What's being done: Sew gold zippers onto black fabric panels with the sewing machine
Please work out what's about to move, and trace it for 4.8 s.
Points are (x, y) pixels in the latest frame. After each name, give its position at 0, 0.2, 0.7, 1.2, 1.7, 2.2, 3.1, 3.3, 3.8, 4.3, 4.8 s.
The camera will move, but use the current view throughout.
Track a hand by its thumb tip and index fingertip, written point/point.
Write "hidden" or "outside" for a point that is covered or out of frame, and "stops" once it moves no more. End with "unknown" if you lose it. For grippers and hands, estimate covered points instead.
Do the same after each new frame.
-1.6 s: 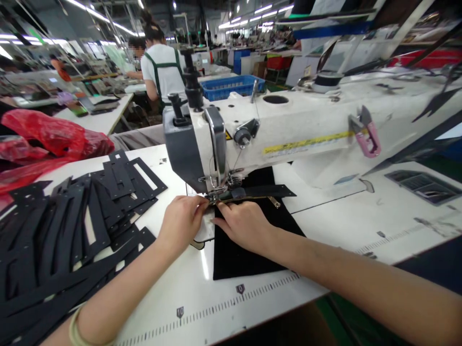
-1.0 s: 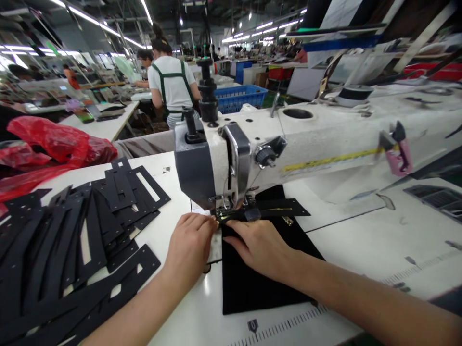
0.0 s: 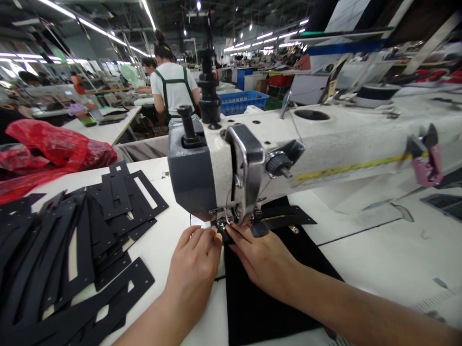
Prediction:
black fabric panel with gold zipper: (274, 274) (275, 275) (273, 270) (269, 268) (271, 266) (255, 271) outside outside outside (275, 309) (276, 292)
left hand: (216, 244)/(224, 239) (218, 243)/(223, 240) (212, 241)/(221, 237) (213, 235)/(219, 235) (212, 233)/(218, 236) (213, 243)/(218, 241) (255, 279)/(257, 269) (255, 286)/(254, 288) (247, 276)/(261, 264) outside (219, 272)/(231, 265)
right hand: (235, 241)/(224, 235) (235, 241)/(222, 233) (233, 236)/(220, 228) (232, 235)/(222, 231) (234, 233)/(221, 234) (249, 260)/(249, 229) (317, 285)/(298, 290) (322, 274)/(301, 277) unknown

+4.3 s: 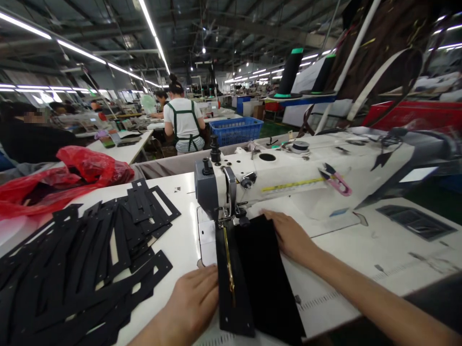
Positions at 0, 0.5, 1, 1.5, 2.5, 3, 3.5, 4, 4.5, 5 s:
black fabric panel with gold zipper: (256, 274) (261, 271) (268, 269) (263, 268) (260, 267) (256, 258) (257, 252) (259, 255) (256, 243) (259, 256)
left hand: (221, 293)/(236, 289) (221, 257)/(229, 254) (221, 260)/(228, 250) (217, 260)/(228, 240) (220, 253)/(231, 244) (221, 281)/(232, 262) (231, 275)/(237, 267) (230, 320)/(248, 298) (232, 282)/(240, 285) (233, 283)/(240, 265)
right hand: (264, 222)/(258, 216) (262, 223)/(252, 216) (259, 210)/(262, 214) (235, 246)/(227, 232) (234, 245)/(227, 230) (250, 268)/(239, 253) (243, 277)/(235, 263) (255, 303)/(249, 302) (247, 294)/(244, 290) (249, 317)/(243, 308)

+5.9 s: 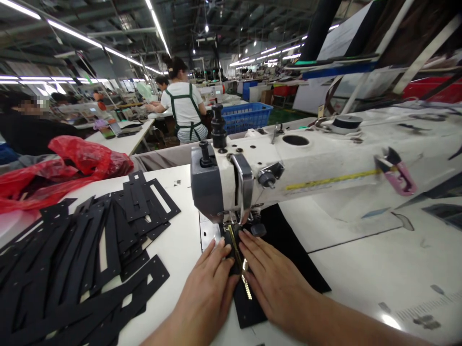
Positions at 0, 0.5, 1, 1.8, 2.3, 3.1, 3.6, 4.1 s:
black fabric panel with gold zipper: (267, 255) (259, 246) (258, 238) (261, 231) (260, 231) (260, 224) (253, 227) (250, 221)
left hand: (232, 274)/(241, 263) (225, 249)/(230, 246) (221, 234)/(224, 234) (227, 256)/(236, 251) (229, 266)/(231, 254) (223, 249)/(234, 246) (222, 249)/(231, 248) (223, 239)/(229, 240)
right hand: (248, 270)/(237, 247) (239, 244)/(228, 233) (236, 232)/(229, 234) (237, 218)/(238, 225) (238, 260)/(232, 244) (237, 245)/(224, 240) (245, 241)/(233, 237) (240, 234)/(232, 235)

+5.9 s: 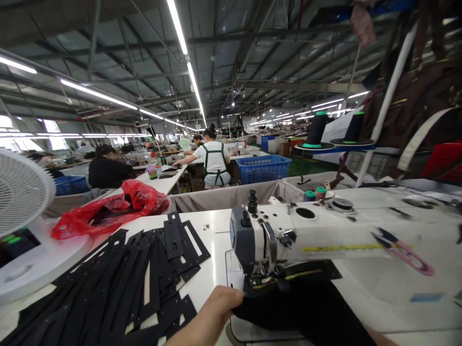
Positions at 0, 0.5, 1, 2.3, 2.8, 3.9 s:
black fabric panel with gold zipper: (300, 306) (314, 339) (319, 345) (306, 338) (302, 333) (303, 327)
left hand: (240, 295)/(249, 309) outside (253, 305)/(258, 297) (253, 296)/(259, 293) (253, 293)/(259, 291) (248, 292)/(256, 292)

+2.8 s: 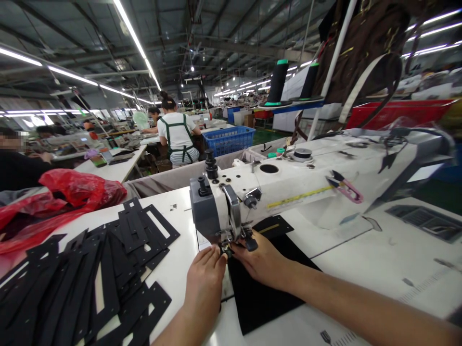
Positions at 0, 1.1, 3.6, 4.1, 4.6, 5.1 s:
black fabric panel with gold zipper: hidden hidden hidden hidden (381, 305) (338, 316)
right hand: (235, 251)/(234, 257) (238, 251)/(233, 247) outside unknown

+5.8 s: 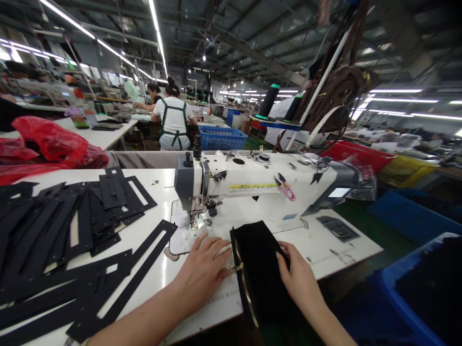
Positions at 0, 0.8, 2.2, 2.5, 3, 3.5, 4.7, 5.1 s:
black fabric panel with gold zipper: (261, 269) (249, 258) (240, 266) (236, 268) (235, 264) (232, 267) (224, 260) (231, 274)
black slotted zipper frame strip: (128, 279) (128, 279) (128, 279) (128, 279) (128, 279) (128, 279) (161, 293) (182, 291)
left hand: (231, 268)/(235, 251) (223, 299)/(211, 242) (213, 267)/(215, 241) (220, 294)/(215, 241) (221, 291)/(207, 240) (188, 336)/(199, 299) (141, 281)/(171, 260) (168, 268)/(184, 251)
right hand: (279, 250)/(277, 244) (270, 248)/(263, 241) (215, 340)/(210, 303) (241, 245)/(236, 240) (236, 219)/(235, 216) (210, 260)/(205, 238) (207, 249)/(200, 232) (206, 266)/(194, 246)

